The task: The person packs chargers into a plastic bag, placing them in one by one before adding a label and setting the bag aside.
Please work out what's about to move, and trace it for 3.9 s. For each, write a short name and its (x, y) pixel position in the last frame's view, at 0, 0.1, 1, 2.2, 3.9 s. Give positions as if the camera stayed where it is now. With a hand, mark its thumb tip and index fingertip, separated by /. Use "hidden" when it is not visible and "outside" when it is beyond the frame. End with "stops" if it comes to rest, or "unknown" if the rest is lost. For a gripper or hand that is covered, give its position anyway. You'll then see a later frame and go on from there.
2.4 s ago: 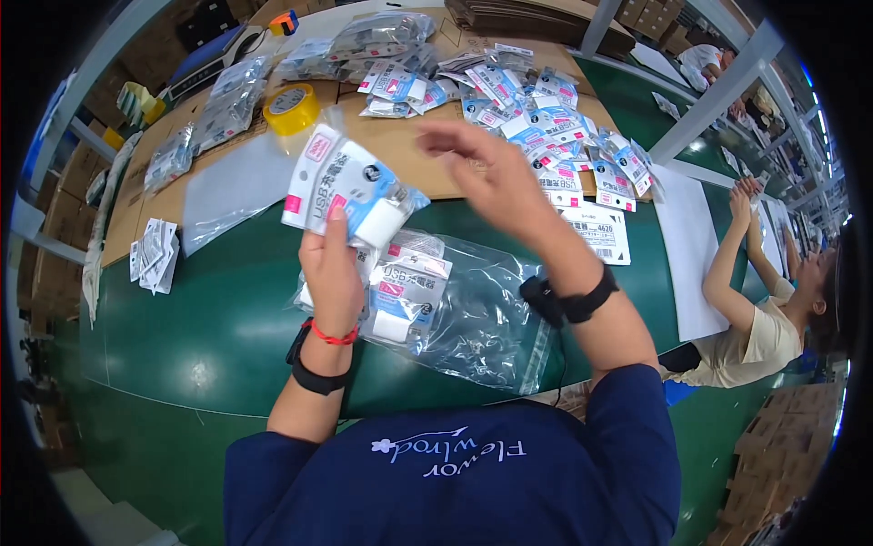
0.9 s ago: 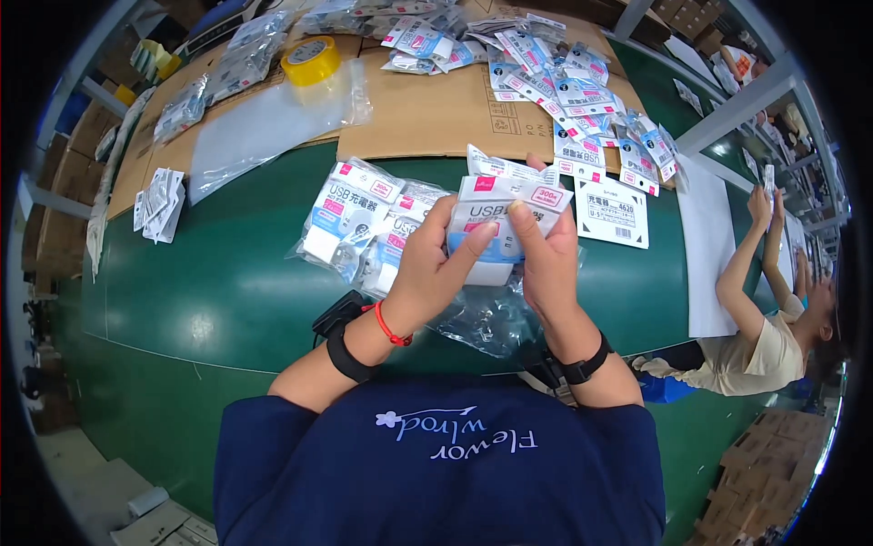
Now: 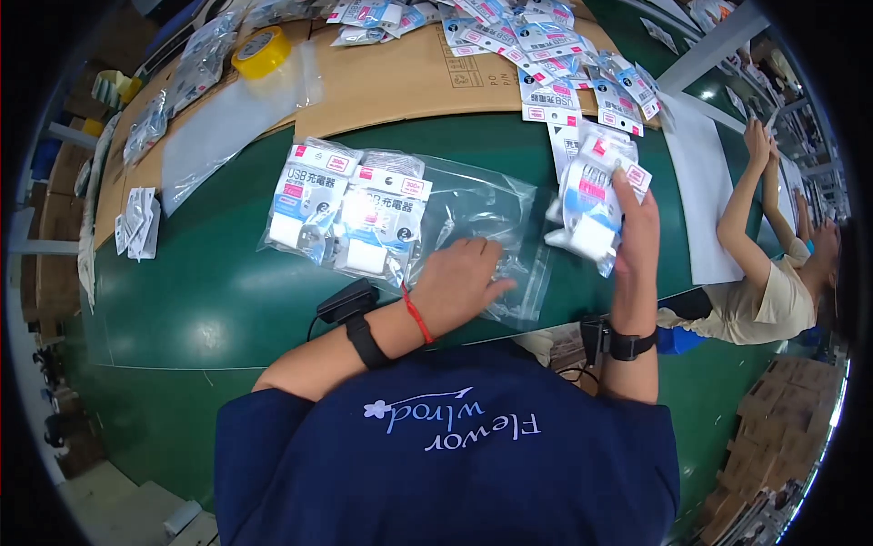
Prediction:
stack of USB charger packs: (595, 198) (591, 228) (459, 230) (397, 226) (376, 206)
clear plastic bag of chargers: (416, 225) (413, 226) (404, 228) (390, 228) (420, 228)
white printed label card: (570, 141) (570, 141) (570, 141) (570, 141) (582, 156)
left hand: (502, 270)/(493, 260) (497, 266)/(490, 257) (513, 294)/(510, 289) (518, 309)/(520, 294) (417, 221)/(400, 164)
right hand: (618, 172)/(610, 162) (605, 193)/(595, 183) (461, 207)/(450, 186) (432, 227)/(425, 230) (588, 185)/(592, 157)

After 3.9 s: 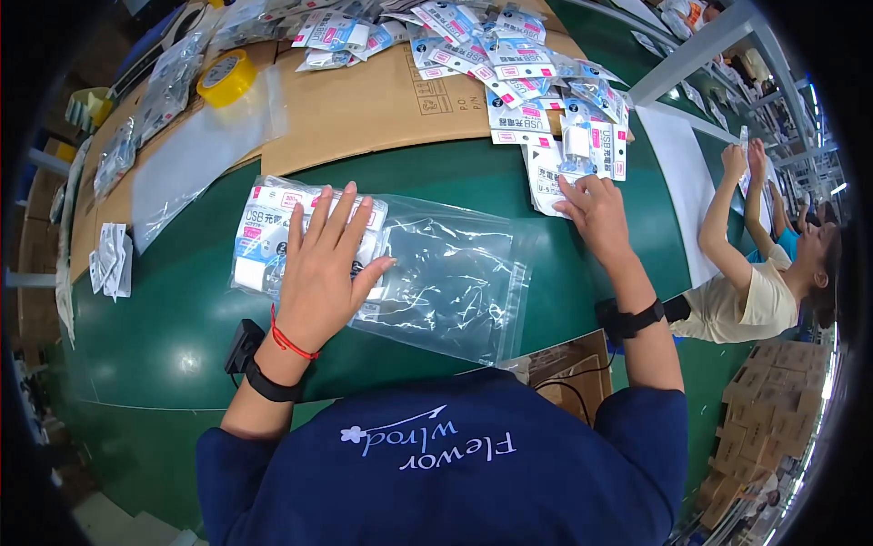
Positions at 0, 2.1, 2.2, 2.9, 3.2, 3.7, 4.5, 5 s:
stack of USB charger packs: (344, 248) (314, 258) (311, 258) (321, 281) (319, 277) (328, 280) (380, 268) (380, 268)
clear plastic bag of chargers: (389, 269) (377, 266) (369, 263) (359, 258) (353, 250) (351, 259) (396, 267) (399, 270)
white printed label card: (552, 177) (419, 254) (411, 250) (322, 239) (308, 234) (300, 242) (321, 252) (321, 252)
left hand: (386, 262)/(366, 204) (251, 247)/(253, 234) (249, 249)/(251, 236) (240, 217)/(255, 208) (243, 218)/(257, 206) (289, 229)/(268, 191) (484, 362)/(483, 358) (492, 358)/(485, 359)
right hand: (559, 208)/(562, 180) (477, 254)/(470, 255) (471, 254)/(463, 256) (401, 244)/(398, 239) (382, 242)/(391, 238) (397, 255)/(401, 235) (516, 362)/(514, 353) (513, 361)/(516, 353)

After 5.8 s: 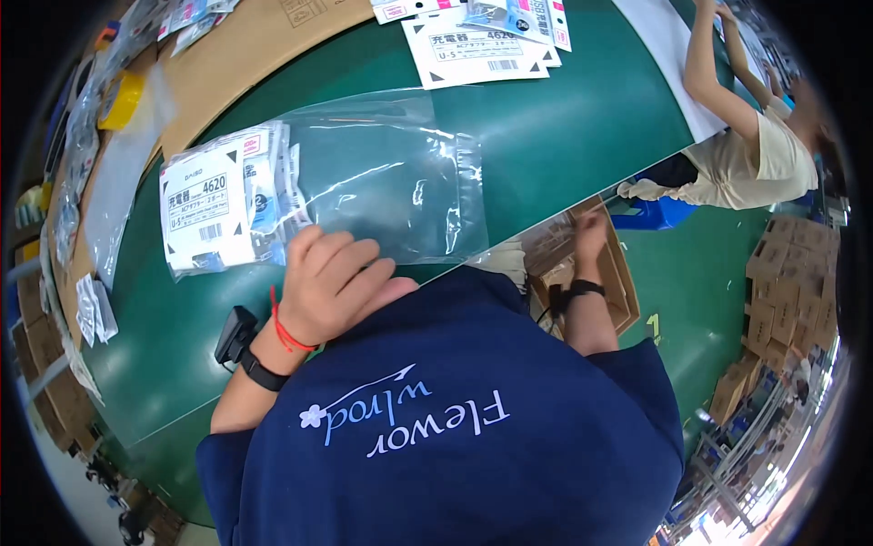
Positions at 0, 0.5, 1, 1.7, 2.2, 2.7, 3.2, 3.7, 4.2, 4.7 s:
stack of USB charger packs: (266, 194) (266, 194) (259, 227) (252, 244) (253, 252) (248, 245) (248, 224) (256, 212) (272, 208) (276, 200)
clear plastic bag of chargers: (327, 184) (331, 183) (316, 199) (299, 223) (286, 235) (239, 209) (225, 192) (228, 179) (240, 177) (242, 173)
white printed label card: (205, 207) (205, 207) (196, 221) (201, 221) (197, 233) (194, 209) (205, 189) (215, 176) (227, 169) (234, 163)
left hand: (408, 283)/(395, 267) (345, 271)/(331, 259) (311, 276)/(309, 269) (290, 304)/(279, 298) (317, 291)/(306, 269) (221, 262)/(235, 246) (156, 217)/(168, 200) (155, 199)/(163, 182) (172, 189)/(168, 178) (171, 202)/(174, 191)
right hand: (596, 224)/(598, 226) (706, 175)/(708, 164) (374, 105)/(356, 91) (373, 148)/(347, 128) (363, 216)/(311, 235) (281, 172)/(287, 187) (228, 91)/(233, 100) (246, 74)/(247, 83) (256, 90)/(264, 89) (227, 82)/(221, 69)

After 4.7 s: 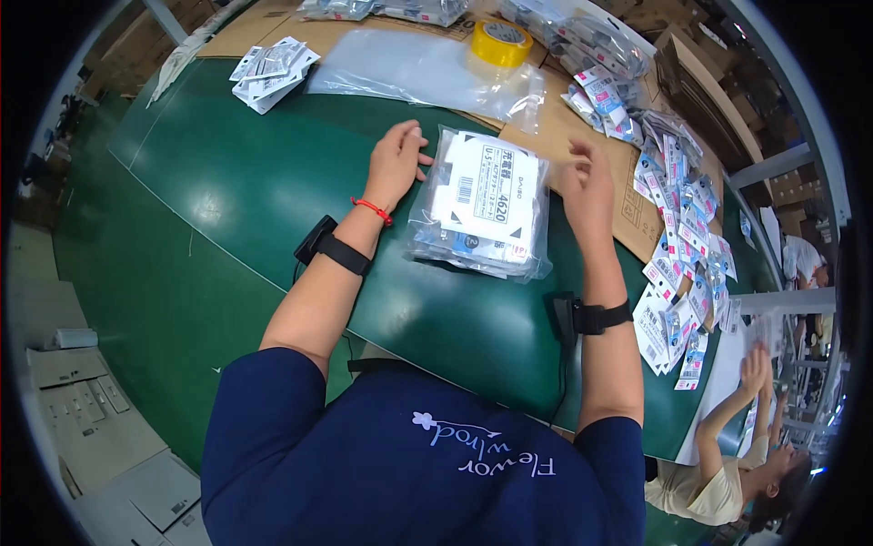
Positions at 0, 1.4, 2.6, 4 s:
stack of USB charger packs: (475, 246) (462, 191) hidden hidden
clear plastic bag of chargers: (482, 202) (443, 141) outside outside
white printed label card: (487, 191) (435, 126) hidden hidden
clear plastic bag: hidden (384, 55) (429, 76) (437, 195)
left hand: (419, 132)/(420, 125) (387, 114)/(416, 111) (483, 75)/(482, 58) (496, 212)/(506, 186)
right hand: (558, 162)/(564, 147) (568, 210)/(564, 191) (555, 232)/(559, 210) (553, 260)/(573, 220)

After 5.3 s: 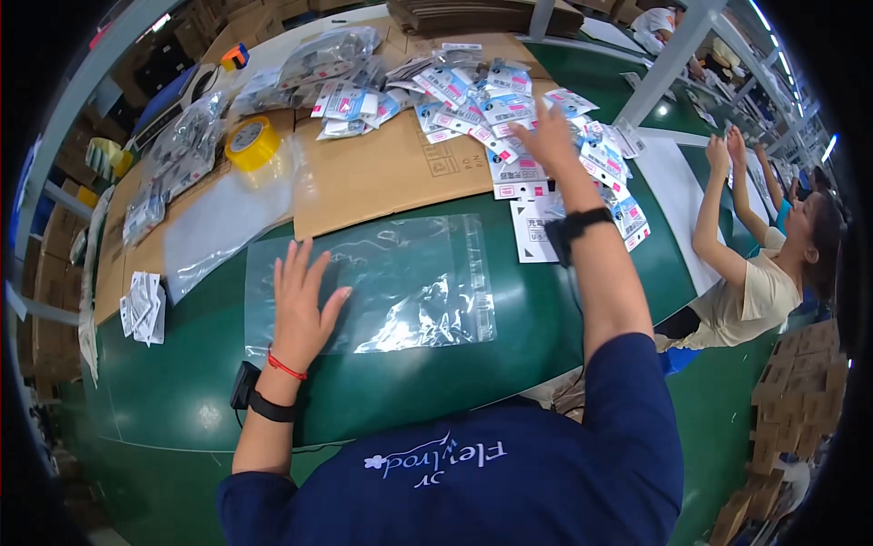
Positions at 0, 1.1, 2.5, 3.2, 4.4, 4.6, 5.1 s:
stack of USB charger packs: hidden hidden (334, 267) (364, 270) (371, 296) (382, 294) (380, 294)
USB charger pack: (517, 171) (517, 171) (345, 193) (361, 201) hidden hidden hidden
USB charger pack: hidden hidden hidden (399, 147) (399, 147) (399, 147) (381, 167)
left hand: (342, 294)/(322, 259) (396, 322)/(390, 289) (319, 267)/(328, 256) (333, 257)/(357, 244) (347, 272)/(348, 237) (362, 272)/(351, 243) (347, 271)/(346, 243)
right hand: (500, 135)/(528, 101) (529, 97)/(541, 82) (358, 203)/(342, 180) (384, 254)/(360, 203) (434, 265)/(386, 267) (456, 158)/(431, 146) (412, 189)/(384, 170)

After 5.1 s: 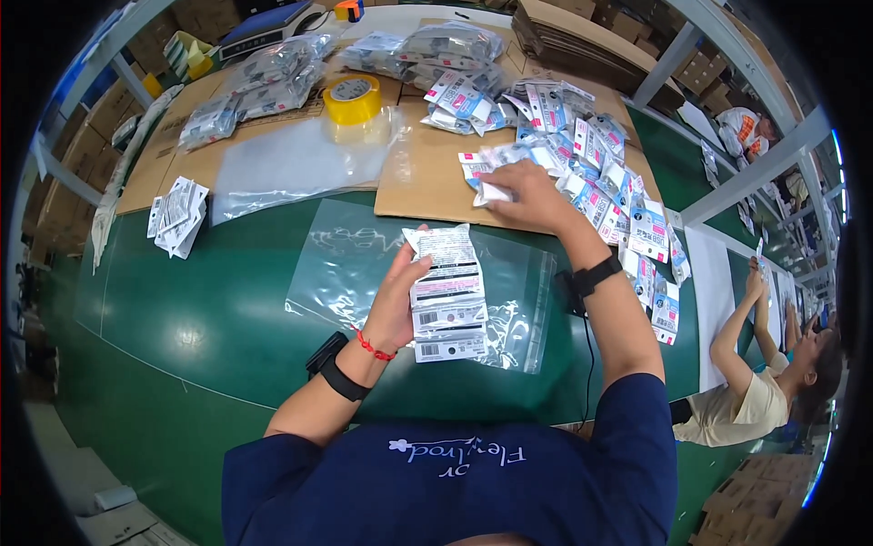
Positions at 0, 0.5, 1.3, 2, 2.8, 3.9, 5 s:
clear plastic bag: (420, 280) (420, 280) (420, 280) (421, 294) (420, 282) (443, 317) (459, 315)
stack of USB charger packs: (446, 293) (432, 285) (524, 293) (546, 343) (487, 305) (381, 279) (388, 261)
USB charger pack: (491, 175) (467, 231) hidden hidden hidden hidden hidden
left hand: (426, 260)/(429, 231) (406, 238)/(422, 210) (492, 262)/(480, 223) (510, 308)/(506, 302) (520, 399)/(516, 394) (485, 343)/(496, 304) (438, 301)/(438, 252)
right hand: (505, 205)/(486, 177) (493, 292)/(480, 242) (543, 281)/(537, 252) (546, 324)/(538, 304) (490, 292)/(474, 276) (440, 285)/(433, 279) (552, 330)/(534, 325)

